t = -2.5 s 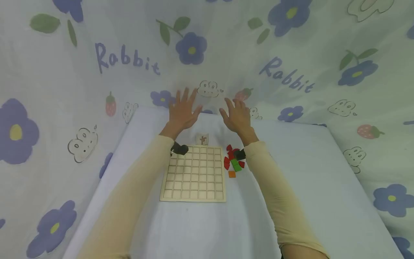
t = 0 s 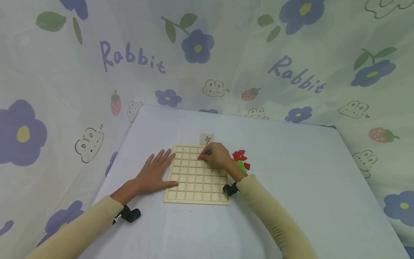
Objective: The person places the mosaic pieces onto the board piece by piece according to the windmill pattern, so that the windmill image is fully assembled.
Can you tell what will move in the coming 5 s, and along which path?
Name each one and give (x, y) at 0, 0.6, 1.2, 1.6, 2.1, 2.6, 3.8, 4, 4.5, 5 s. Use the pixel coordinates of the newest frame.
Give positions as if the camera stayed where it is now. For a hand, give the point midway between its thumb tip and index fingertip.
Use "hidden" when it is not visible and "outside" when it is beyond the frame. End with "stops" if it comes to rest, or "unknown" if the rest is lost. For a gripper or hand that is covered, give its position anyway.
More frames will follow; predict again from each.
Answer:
red quarter-circle tile: (242, 153) (242, 153) (242, 153) (242, 153) (242, 153) (233, 150) (200, 164) stops
right hand: (197, 157) (198, 157) (219, 151) (236, 151) (239, 153) (230, 149) (196, 163) stops

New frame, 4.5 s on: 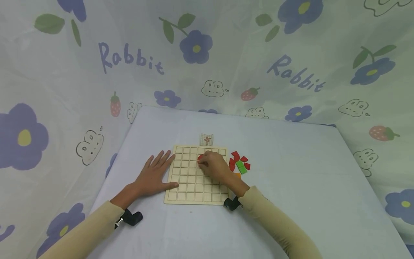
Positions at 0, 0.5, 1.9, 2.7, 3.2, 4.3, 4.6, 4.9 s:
red quarter-circle tile: (234, 154) (234, 154) (235, 153) (229, 153) (216, 156) (208, 164) stops
right hand: (194, 167) (194, 166) (229, 155) (225, 155) (213, 155) (201, 166) stops

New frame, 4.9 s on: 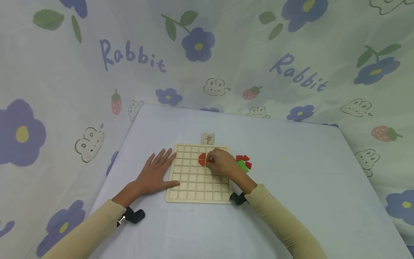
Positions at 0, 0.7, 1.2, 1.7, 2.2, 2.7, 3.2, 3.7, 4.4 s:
red quarter-circle tile: (239, 158) (239, 158) (239, 158) (239, 158) (239, 158) (239, 159) (243, 159) (240, 156) (227, 157)
right hand: (202, 165) (195, 161) (195, 162) (211, 159) (230, 158) (234, 159) (236, 161) (235, 158) (222, 154)

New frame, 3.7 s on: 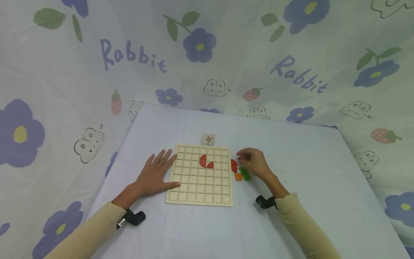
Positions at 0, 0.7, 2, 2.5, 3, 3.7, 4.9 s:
red quarter-circle tile: (240, 157) (227, 158) (217, 165) stops
red quarter-circle tile: (249, 159) (249, 159) (249, 159) (249, 159) (251, 160) (255, 160) (230, 165)
right hand: (235, 159) (223, 155) (213, 165) (223, 164) (239, 161) (250, 162) (224, 165)

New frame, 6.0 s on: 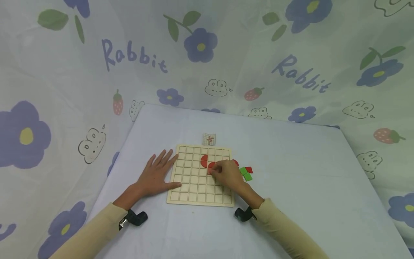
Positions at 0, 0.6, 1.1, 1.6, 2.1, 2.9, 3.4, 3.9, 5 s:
red quarter-circle tile: (235, 163) (235, 163) (235, 163) (235, 163) (235, 163) (233, 164) (217, 174) (211, 180) (211, 180)
right hand: (207, 173) (207, 176) (208, 176) (222, 169) (231, 166) (228, 164) (213, 176) (208, 182) (207, 183)

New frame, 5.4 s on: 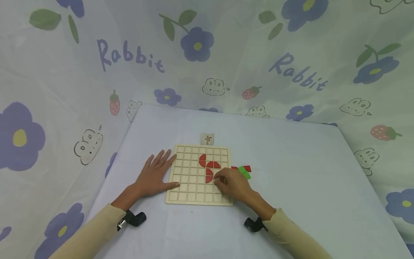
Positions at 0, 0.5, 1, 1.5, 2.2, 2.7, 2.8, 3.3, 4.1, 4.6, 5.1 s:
red quarter-circle tile: (235, 168) (235, 168) (235, 168) (234, 170) (221, 168) (205, 170) (203, 170) (202, 169) stops
right hand: (211, 182) (225, 178) (237, 173) (233, 172) (218, 168) (199, 169) (198, 169) (197, 168) (197, 170) (194, 172) (195, 173)

